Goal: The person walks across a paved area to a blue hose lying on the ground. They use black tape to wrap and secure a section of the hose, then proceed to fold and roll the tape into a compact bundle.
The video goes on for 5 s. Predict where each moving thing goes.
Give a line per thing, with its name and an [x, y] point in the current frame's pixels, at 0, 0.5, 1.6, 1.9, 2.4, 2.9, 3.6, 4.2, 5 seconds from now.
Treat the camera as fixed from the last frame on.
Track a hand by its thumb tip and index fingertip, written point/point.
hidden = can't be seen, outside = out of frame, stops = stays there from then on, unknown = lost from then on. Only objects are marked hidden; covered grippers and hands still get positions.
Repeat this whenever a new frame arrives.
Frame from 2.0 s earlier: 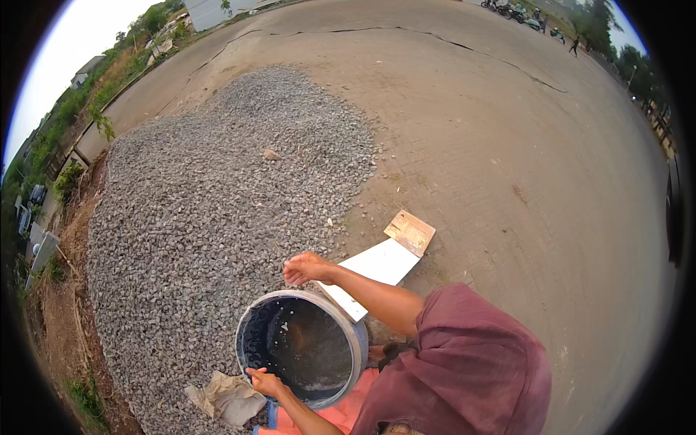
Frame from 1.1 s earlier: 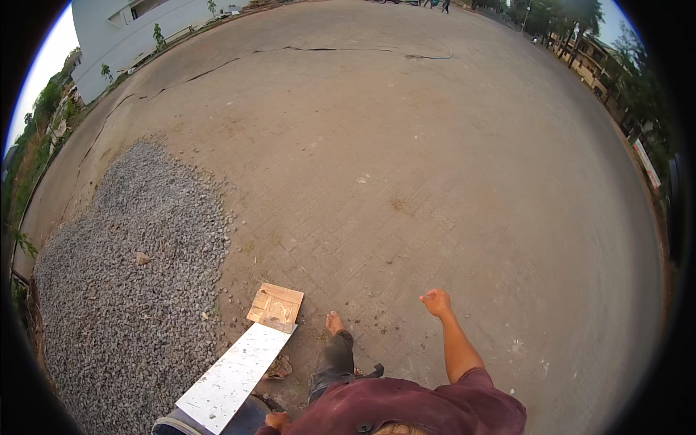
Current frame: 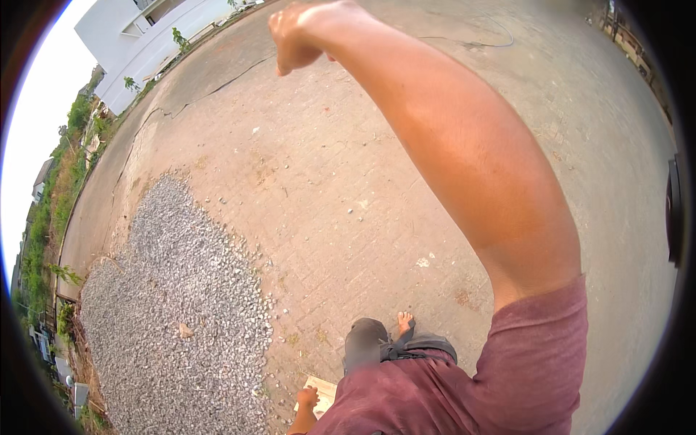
left hand: [319, 386]/[318, 389] [311, 286]/[309, 288] [255, 179]/[258, 182] [222, 135]/[223, 140] [224, 132]/[226, 138] [198, 130]/[199, 136] [179, 132]/[182, 134] [146, 143]/[146, 145] [155, 123]/[155, 125]
right hand: [291, 66]/[298, 54] [416, 211]/[425, 209] [278, 82]/[280, 85] [293, 116]/[299, 116] [233, 80]/[235, 80] [225, 95]/[227, 96] [181, 100]/[182, 100] [179, 112]/[182, 112] [166, 97]/[169, 98]

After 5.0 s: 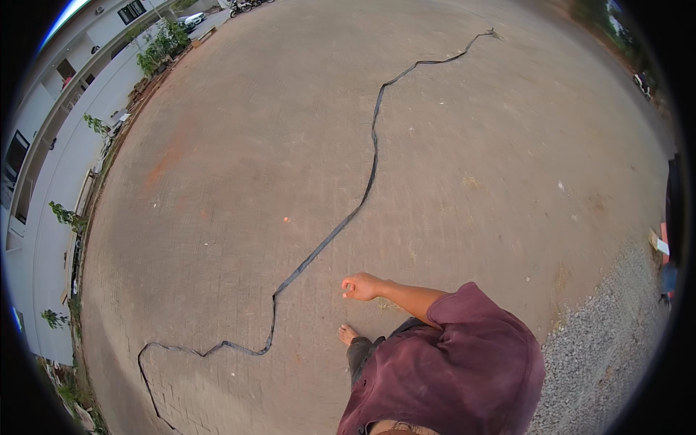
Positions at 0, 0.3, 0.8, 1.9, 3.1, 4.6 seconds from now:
left hand: [353, 388]/[353, 390] [286, 348]/[286, 352] [308, 243]/[307, 249] [393, 84]/[388, 88] [450, 44]/[447, 44] [498, 16]/[496, 18]
right hand: [346, 298]/[348, 291] [403, 289]/[411, 291] [409, 271]/[415, 279] [446, 128]/[450, 132] [494, 63]/[495, 68] [514, 28]/[515, 28]

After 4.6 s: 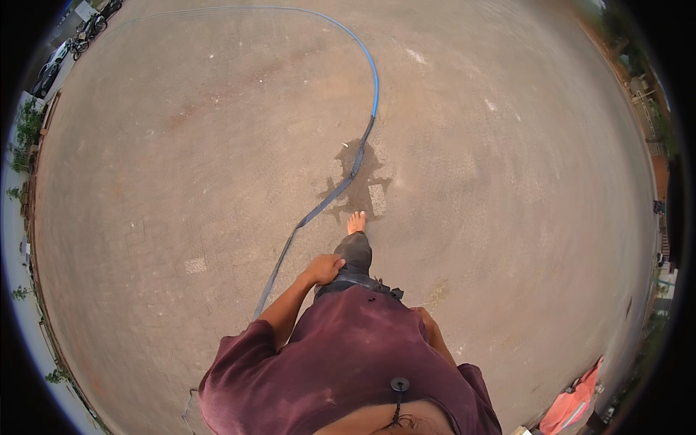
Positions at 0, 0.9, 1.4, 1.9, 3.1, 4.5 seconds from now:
long flat black plastic tape: [304, 221] [304, 221] [304, 221] [372, 126] stops
blue hose: [350, 33] [350, 33] [374, 90] [371, 96] [372, 99] [375, 100]
left hand: [343, 265]/[337, 268] [363, 133]/[359, 135] [368, 124]/[364, 124] [375, 125]/[374, 127] [377, 124]/[378, 128] [378, 124]/[380, 129]
right hand: [403, 308]/[402, 315] [401, 115]/[401, 115] [374, 120]/[372, 120] [375, 118]/[376, 117] [380, 125]/[381, 125] [379, 119]/[380, 118]

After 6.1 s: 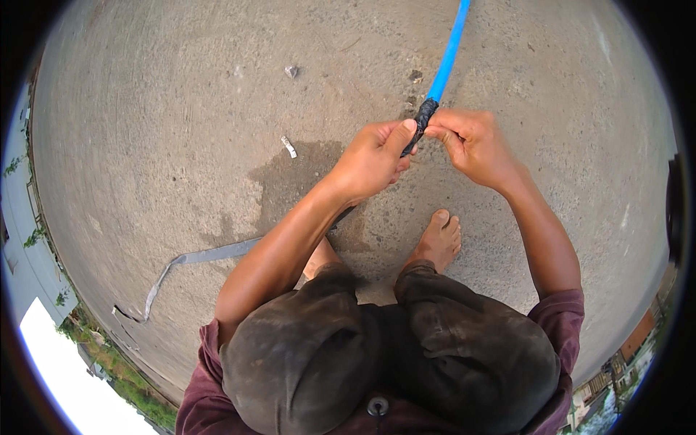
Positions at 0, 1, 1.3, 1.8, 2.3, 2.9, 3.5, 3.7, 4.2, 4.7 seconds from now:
long flat black plastic tape: [418, 128] [438, 132] [441, 135] [444, 135] [442, 140] [447, 139] [448, 146] [435, 156] [447, 156] [444, 151]
blue hose: [451, 51] [474, 62] [478, 69] [480, 70] [479, 74] [488, 72] [489, 76] [490, 77] [495, 83] [491, 75]
left hand: [415, 121]/[416, 152] [432, 139]/[424, 151] [435, 144]/[427, 150] [436, 145]/[430, 155] [438, 154]/[425, 154] [441, 152]/[428, 150] [443, 160]/[433, 150] [452, 173]/[437, 152] [453, 173]/[444, 151] [448, 170]/[441, 142]
right hand: [430, 130]/[435, 132] [438, 174]/[429, 173] [437, 176]/[430, 174] [458, 157]/[455, 150] [458, 161]/[466, 163] [452, 175]/[459, 179] [452, 189]/[456, 187] [462, 174]/[458, 175] [468, 163]/[469, 166] [440, 188]/[446, 173]

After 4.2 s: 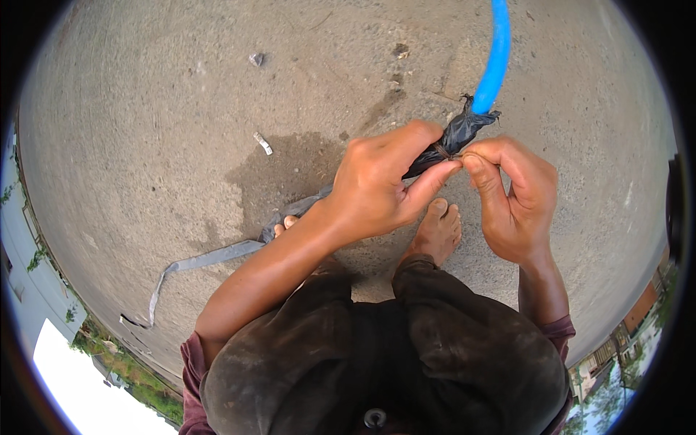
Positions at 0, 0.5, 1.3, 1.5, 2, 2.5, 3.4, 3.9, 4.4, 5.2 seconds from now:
long flat black plastic tape: [444, 148] [439, 140] [433, 138] [432, 144] [434, 144] [427, 133] [437, 136] [433, 136] [430, 133] [428, 105]
blue hose: [499, 58] [490, 47] [470, 55] [472, 57] [477, 62] [466, 59] [471, 61] [470, 60] [467, 60] [464, 16]
left hand: [451, 167]/[439, 142] [445, 163]/[435, 131] [430, 168]/[418, 166] [432, 177]/[423, 180] [422, 162]/[409, 139] [423, 149]/[423, 140] [430, 153]/[429, 148] [425, 152]/[421, 146] [423, 148]/[422, 146] [426, 120]/[416, 149]
right hand: [469, 156]/[470, 160] [436, 187]/[443, 170] [441, 160]/[442, 156] [443, 161]/[441, 159] [429, 170]/[432, 173] [443, 159]/[448, 151] [438, 166]/[440, 161] [439, 158]/[438, 162] [433, 156]/[444, 164] [458, 11]/[443, 25]

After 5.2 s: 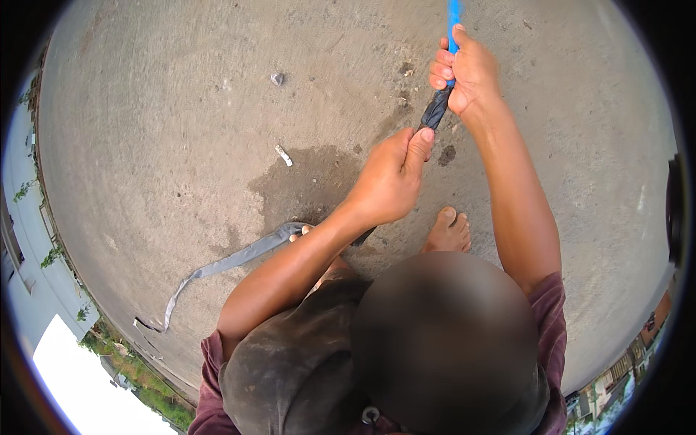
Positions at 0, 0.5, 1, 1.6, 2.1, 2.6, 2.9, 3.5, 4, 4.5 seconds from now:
long flat black plastic tape: [431, 117] [428, 127] [403, 172] [308, 215] [296, 220] [281, 229] [224, 232] [285, 280] outside hidden
blue hose: [454, 33] [464, 50] [526, 41] [571, 65] stops
left hand: [429, 131]/[422, 159] [425, 148]/[417, 176] [364, 218]/[345, 232] [302, 242]/[297, 245] [285, 244]/[277, 250] [237, 264]/[229, 273] [226, 265]/[225, 266] [297, 260]/[291, 218] outside unknown
right hand: [455, 27]/[442, 42] outside/[463, 3] outside/[539, 3] [487, 38]/[496, 19] [366, 201]/[359, 168] [377, 186]/[375, 177] [409, 160]/[409, 120] [581, 274]/[594, 270] unknown

